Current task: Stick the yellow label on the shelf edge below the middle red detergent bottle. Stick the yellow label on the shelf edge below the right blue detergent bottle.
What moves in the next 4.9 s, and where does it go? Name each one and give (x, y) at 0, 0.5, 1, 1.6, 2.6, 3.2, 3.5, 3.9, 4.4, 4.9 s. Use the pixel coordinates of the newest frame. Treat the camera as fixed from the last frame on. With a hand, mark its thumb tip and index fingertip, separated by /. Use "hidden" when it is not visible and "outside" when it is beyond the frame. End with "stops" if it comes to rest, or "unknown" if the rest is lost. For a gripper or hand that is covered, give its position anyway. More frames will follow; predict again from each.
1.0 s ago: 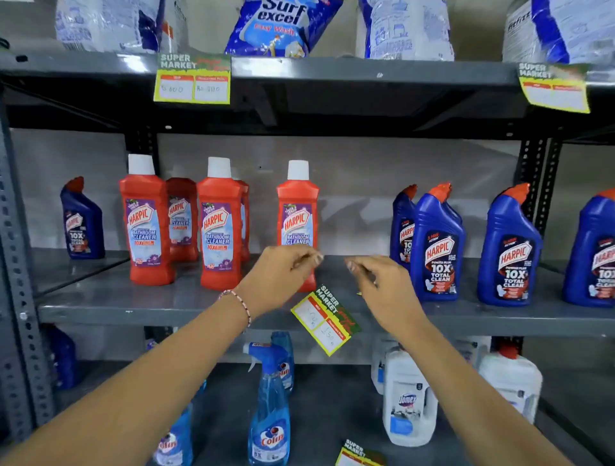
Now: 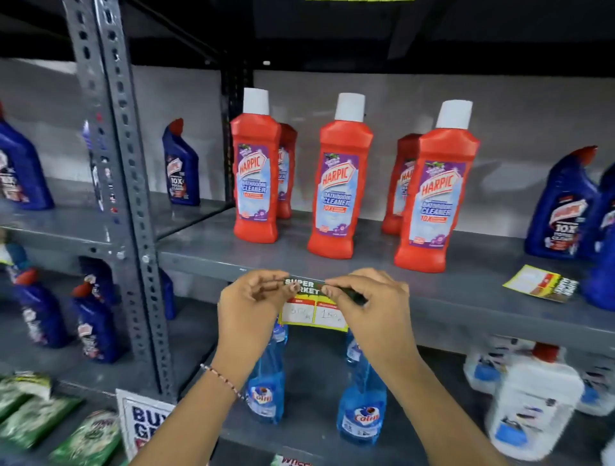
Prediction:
yellow price label marked 300/150: (313, 306) (315, 304) (298, 301) stops
yellow price label marked 198/99: (540, 283) (540, 283) (540, 283) (544, 282) (605, 241) outside outside outside outside outside
left hand: (293, 289)/(290, 278) (284, 279)/(284, 267) (497, 283)/(515, 272) (504, 261)/(513, 270) (570, 281)/(573, 280) outside outside outside outside outside/(611, 411)
right hand: (326, 289)/(326, 283) (351, 289)/(342, 278) (566, 305)/(558, 296) (569, 283)/(575, 281) outside/(603, 255) outside outside outside outside outside

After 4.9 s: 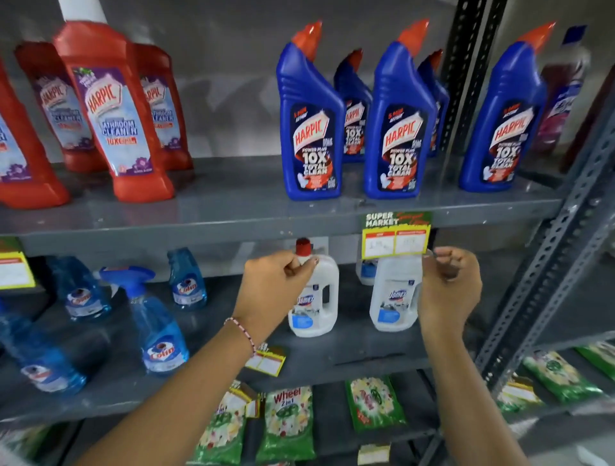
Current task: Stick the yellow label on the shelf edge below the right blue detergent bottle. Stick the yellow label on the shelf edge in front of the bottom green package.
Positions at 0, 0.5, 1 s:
left hand: (312, 261)/(292, 282) (250, 346)/(251, 334) (246, 349)/(248, 348)
right hand: (432, 253)/(438, 253) (289, 356)/(293, 350) (267, 361)/(271, 348)

